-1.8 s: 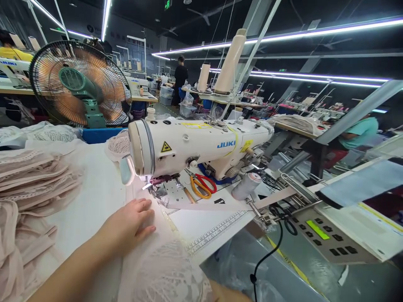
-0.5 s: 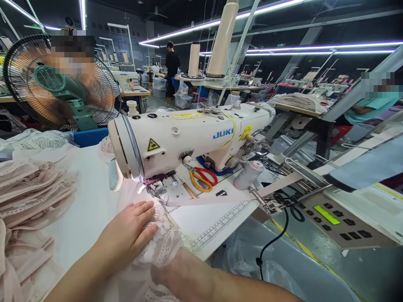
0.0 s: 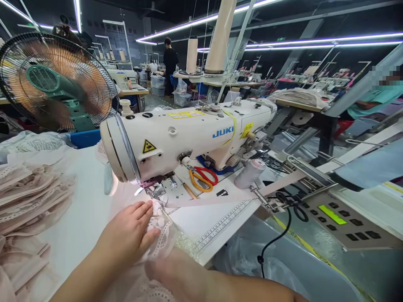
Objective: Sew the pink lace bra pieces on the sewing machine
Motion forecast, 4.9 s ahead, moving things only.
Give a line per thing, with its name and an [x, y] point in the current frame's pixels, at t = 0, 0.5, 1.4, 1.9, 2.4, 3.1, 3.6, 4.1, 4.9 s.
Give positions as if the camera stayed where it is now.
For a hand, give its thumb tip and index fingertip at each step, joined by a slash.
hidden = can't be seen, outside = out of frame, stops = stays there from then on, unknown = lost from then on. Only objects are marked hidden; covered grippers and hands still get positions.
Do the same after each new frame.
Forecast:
pink lace bra piece: [151, 253] [145, 250] [132, 266] [138, 263] [137, 255] [134, 256] [127, 245] [113, 240] [128, 235]
left hand: [158, 228]/[155, 209] [155, 226]/[151, 205] [136, 219]/[140, 221] [141, 238]/[155, 223] [133, 233]/[155, 223] [132, 221]/[152, 212] [126, 206]/[145, 202] [147, 234]/[145, 237] [127, 210]/[134, 202]
right hand: [152, 263]/[139, 250] [142, 274]/[147, 279] [164, 214]/[161, 214] [172, 223]/[169, 224] [161, 216]/[165, 218] [161, 215]/[155, 212] [162, 212]/[157, 212] [164, 209]/[161, 212] [153, 243]/[156, 247]

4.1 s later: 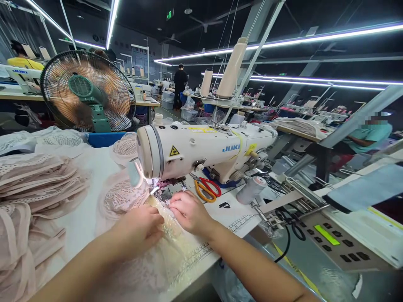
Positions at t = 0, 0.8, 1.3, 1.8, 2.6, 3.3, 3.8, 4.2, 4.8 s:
pink lace bra piece: [126, 231] [136, 230] [143, 233] [144, 231] [140, 225] [143, 214] [145, 213] [144, 208] [145, 208]
left hand: [156, 231]/[153, 234] [139, 207]/[145, 200] [136, 217]/[151, 203] [139, 210]/[151, 196] [142, 202]/[136, 211] [146, 234]/[137, 203] [139, 222]/[137, 193] [133, 214]/[136, 185] [132, 202]/[131, 183]
right hand: [173, 210]/[169, 212] [159, 241]/[161, 246] [167, 233]/[162, 223] [167, 224]/[162, 219] [168, 228]/[167, 226] [169, 224]/[166, 218] [167, 225]/[163, 211] [163, 220]/[159, 206] [162, 222]/[161, 212]

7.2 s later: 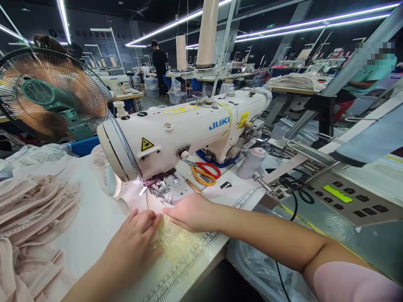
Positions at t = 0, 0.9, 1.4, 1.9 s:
pink lace bra piece: [132, 195] [123, 188] [104, 175] [115, 178]
left hand: [157, 244]/[163, 218] [148, 219]/[152, 203] [117, 196]/[119, 198] outside
right hand: [171, 221]/[168, 214] [164, 226]/[161, 205] [171, 221]/[164, 213] [172, 219]/[164, 215]

